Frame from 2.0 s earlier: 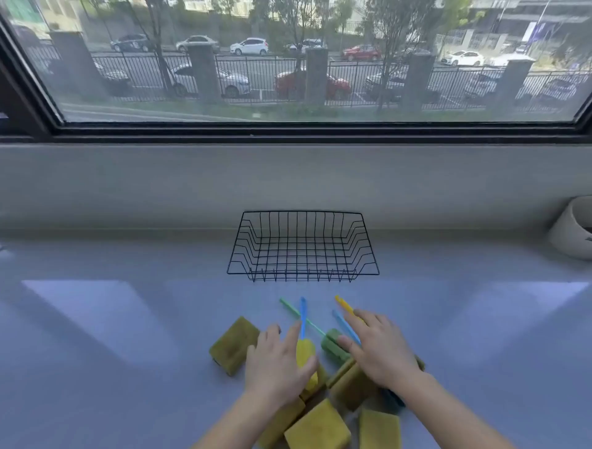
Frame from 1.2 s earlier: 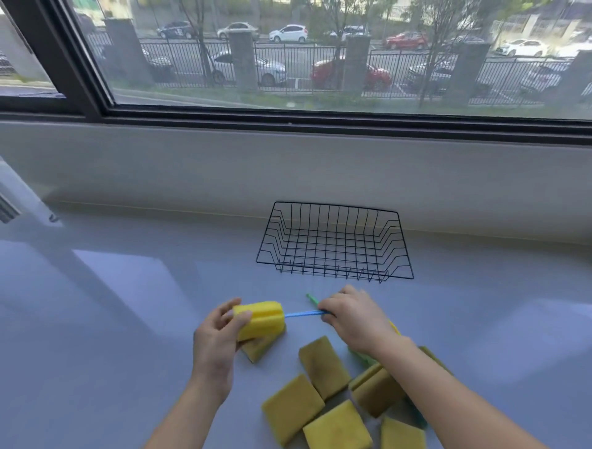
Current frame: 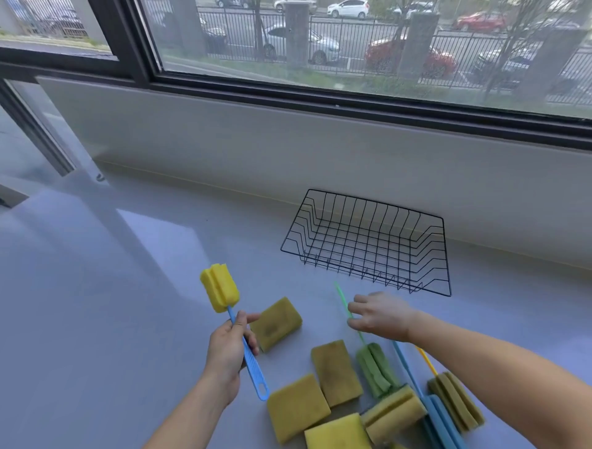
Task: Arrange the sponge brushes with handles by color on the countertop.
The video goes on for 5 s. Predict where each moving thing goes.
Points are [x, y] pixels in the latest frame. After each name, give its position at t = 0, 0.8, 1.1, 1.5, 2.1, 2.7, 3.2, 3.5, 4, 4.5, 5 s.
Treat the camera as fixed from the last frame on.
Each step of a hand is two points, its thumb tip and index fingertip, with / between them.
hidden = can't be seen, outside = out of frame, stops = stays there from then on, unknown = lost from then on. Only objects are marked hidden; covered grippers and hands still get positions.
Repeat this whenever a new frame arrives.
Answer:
yellow sponge brush with blue handle: [220, 287] [210, 291] [189, 302] [205, 303] [274, 238] [267, 224] [219, 249] [173, 273] [170, 274] [174, 284] [174, 284]
green sponge brush: [376, 368] [322, 347] [337, 319] [365, 333] [378, 235] [369, 222] [301, 219] [226, 258] [213, 278] [212, 284] [210, 283]
left hand: [244, 312]/[260, 319] [240, 314]/[252, 319] [227, 321]/[234, 325] [240, 329]/[251, 334] [297, 263]/[301, 267] [288, 247]/[290, 253] [227, 278]/[226, 297] [172, 301]/[177, 314] [157, 304]/[155, 315] [157, 319]/[153, 307] [185, 314]/[181, 298]
right hand: [382, 323]/[375, 326] [350, 308]/[345, 308] [353, 295]/[345, 292] [363, 322]/[349, 316] [362, 275]/[362, 276] [353, 262]/[354, 264] [298, 271]/[294, 273] [228, 303]/[227, 306] [211, 319]/[212, 323] [204, 326]/[214, 322] [220, 311]/[225, 301]

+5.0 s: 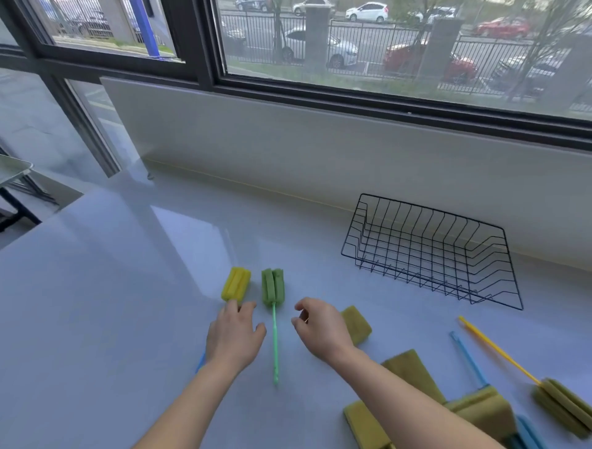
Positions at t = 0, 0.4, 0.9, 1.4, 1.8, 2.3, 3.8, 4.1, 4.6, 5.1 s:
blue sponge brush: [527, 434] [527, 434] [527, 434] [527, 434] [536, 414] [489, 320] [214, 267] [199, 273] [211, 284] [211, 284]
brown sponge brush with orange handle: [563, 407] [563, 407] [572, 410] [578, 412] [568, 410] outside [306, 275] [295, 283] [295, 287] [296, 288]
left hand: [260, 317]/[252, 300] [342, 315]/[337, 296] [457, 334]/[454, 319] [461, 350]/[467, 348] [429, 341]/[442, 342] [400, 332]/[403, 328] [205, 343]/[205, 347] [187, 339]/[184, 345] [192, 347]/[190, 340] [195, 347]/[190, 328]
right hand: [295, 315]/[297, 305] [402, 321]/[401, 310] [535, 361]/[525, 353] [509, 344]/[503, 338] [490, 346]/[492, 338] [522, 343]/[519, 343] [306, 334]/[311, 322] [292, 346]/[298, 334] [296, 356]/[300, 352] [300, 363]/[304, 351]

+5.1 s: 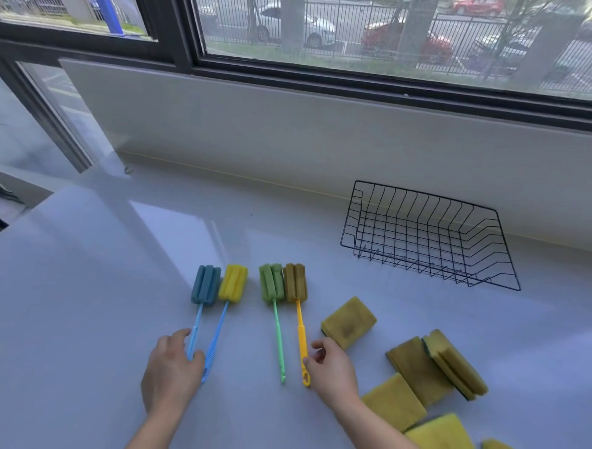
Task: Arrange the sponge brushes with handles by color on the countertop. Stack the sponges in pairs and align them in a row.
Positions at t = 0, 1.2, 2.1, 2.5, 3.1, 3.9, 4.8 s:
dull yellow and green sponge: [418, 370] [426, 371] [500, 355] [531, 368] [566, 387] [565, 382] [585, 384]
grooved yellow and green sponge: [456, 364] [453, 362] [566, 385] outside outside outside outside
bright yellow and green sponge: [440, 434] [440, 434] [440, 434] [440, 434] [440, 434] [445, 441] [442, 369]
yellow and green sponge: [495, 444] [495, 444] [495, 444] [495, 444] [495, 444] [495, 444] outside
left hand: [195, 352]/[188, 332] [459, 398]/[413, 337] [515, 374]/[499, 328] [539, 395]/[519, 343] [478, 410]/[483, 383] outside/[466, 419] [440, 365]/[436, 338]
right hand: [306, 359]/[308, 347] [456, 396]/[466, 346] [567, 390]/[562, 392] [569, 409]/[577, 354] [587, 415]/[563, 345] [585, 419]/[561, 343] [484, 448]/[499, 428]

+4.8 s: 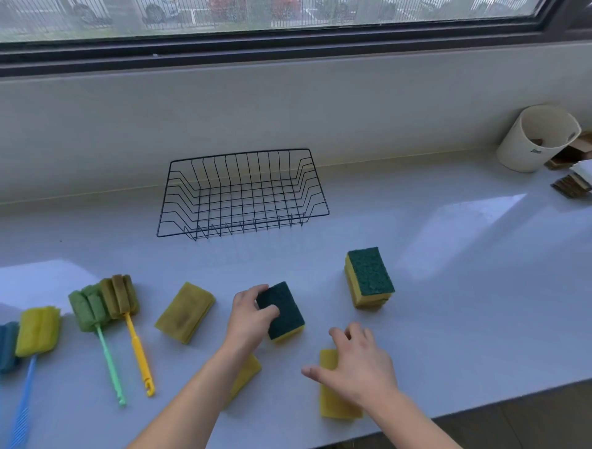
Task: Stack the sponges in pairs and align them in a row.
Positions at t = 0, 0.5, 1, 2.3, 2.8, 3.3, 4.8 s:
stained yellow and green sponge: [185, 313] [185, 313] [185, 313] [185, 313] [185, 313] [185, 313] [232, 340]
yellow and green sponge: [244, 375] [244, 375] [244, 375] [244, 375] [244, 375] [244, 375] [210, 314]
bright yellow and green sponge: [280, 311] [280, 307] [275, 319] [312, 310] [321, 308] [314, 304] [326, 302]
yellow and green sponge: [337, 387] [311, 312] [287, 302] [315, 283] [322, 281] [324, 278] [329, 277]
left hand: [272, 310]/[269, 286] [287, 335]/[265, 282] [268, 324]/[280, 294] [313, 281]/[303, 273] [321, 274]/[309, 267] [244, 297]/[239, 279] [221, 321]/[212, 307]
right hand: [305, 365]/[330, 337] [304, 301]/[312, 276] [282, 335]/[286, 301] [376, 275]/[390, 255] [367, 279]/[383, 259] [323, 286]/[325, 260] [251, 303]/[238, 312]

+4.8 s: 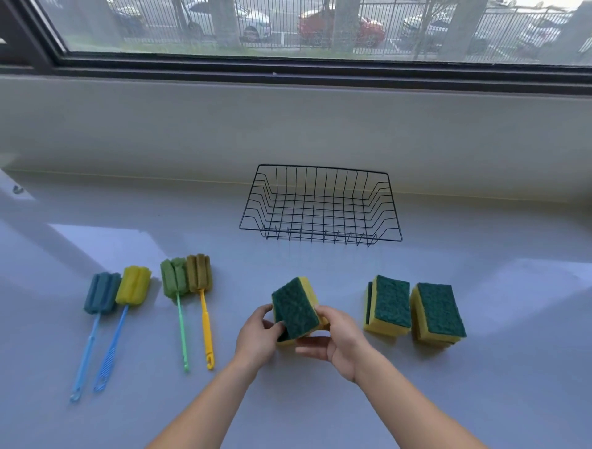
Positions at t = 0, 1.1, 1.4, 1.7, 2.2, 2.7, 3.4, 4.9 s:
stained yellow and green sponge: [289, 340] [297, 341] [300, 341] [302, 343] [314, 340] [320, 333] [349, 324] [357, 324]
yellow and green sponge: [298, 308] [296, 306] [305, 305] [308, 306] [318, 305] [330, 298] [366, 295] [366, 289]
left hand: [283, 319]/[275, 304] [295, 309]/[289, 303] [301, 313]/[301, 309] [305, 320]/[306, 315] [313, 320]/[312, 306] [327, 311]/[313, 294] [356, 302]/[340, 283] [363, 320]/[368, 264]
right hand: [316, 309]/[302, 315] [303, 304]/[315, 313] [315, 304]/[321, 317] [317, 307]/[321, 321] [323, 313]/[315, 311] [343, 309]/[357, 284] [478, 308]/[487, 304] [402, 327]/[383, 268]

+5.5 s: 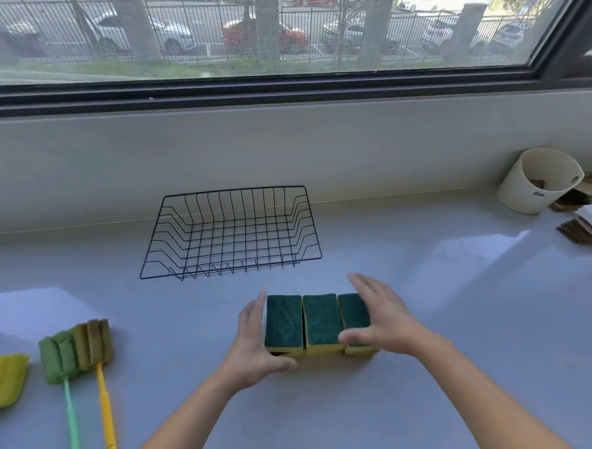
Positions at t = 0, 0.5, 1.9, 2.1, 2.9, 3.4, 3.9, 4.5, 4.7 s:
brown sponge brush with orange handle: [93, 343] [93, 343] [93, 343] [95, 342] [81, 343] stops
stained yellow and green sponge: [284, 354] [291, 352] [272, 340] stops
yellow and green sponge: [284, 322] [287, 320] [298, 317] stops
bright yellow and green sponge: [324, 351] [325, 348] hidden hidden hidden hidden hidden [294, 363] hidden
yellow and green sponge: [322, 321] [322, 316] [334, 310] stops
left hand: [295, 364]/[266, 290] [290, 334]/[269, 302] outside outside outside outside/[21, 429] [2, 441]/[7, 420] [130, 366]/[129, 341] [185, 345]/[183, 320]
right hand: [338, 335]/[349, 272] [367, 310]/[356, 306] [81, 392]/[106, 380] [91, 392]/[97, 393] [80, 389]/[92, 385] [80, 388]/[92, 381] [86, 379]/[102, 368] [140, 347]/[149, 325] [198, 321]/[202, 299]

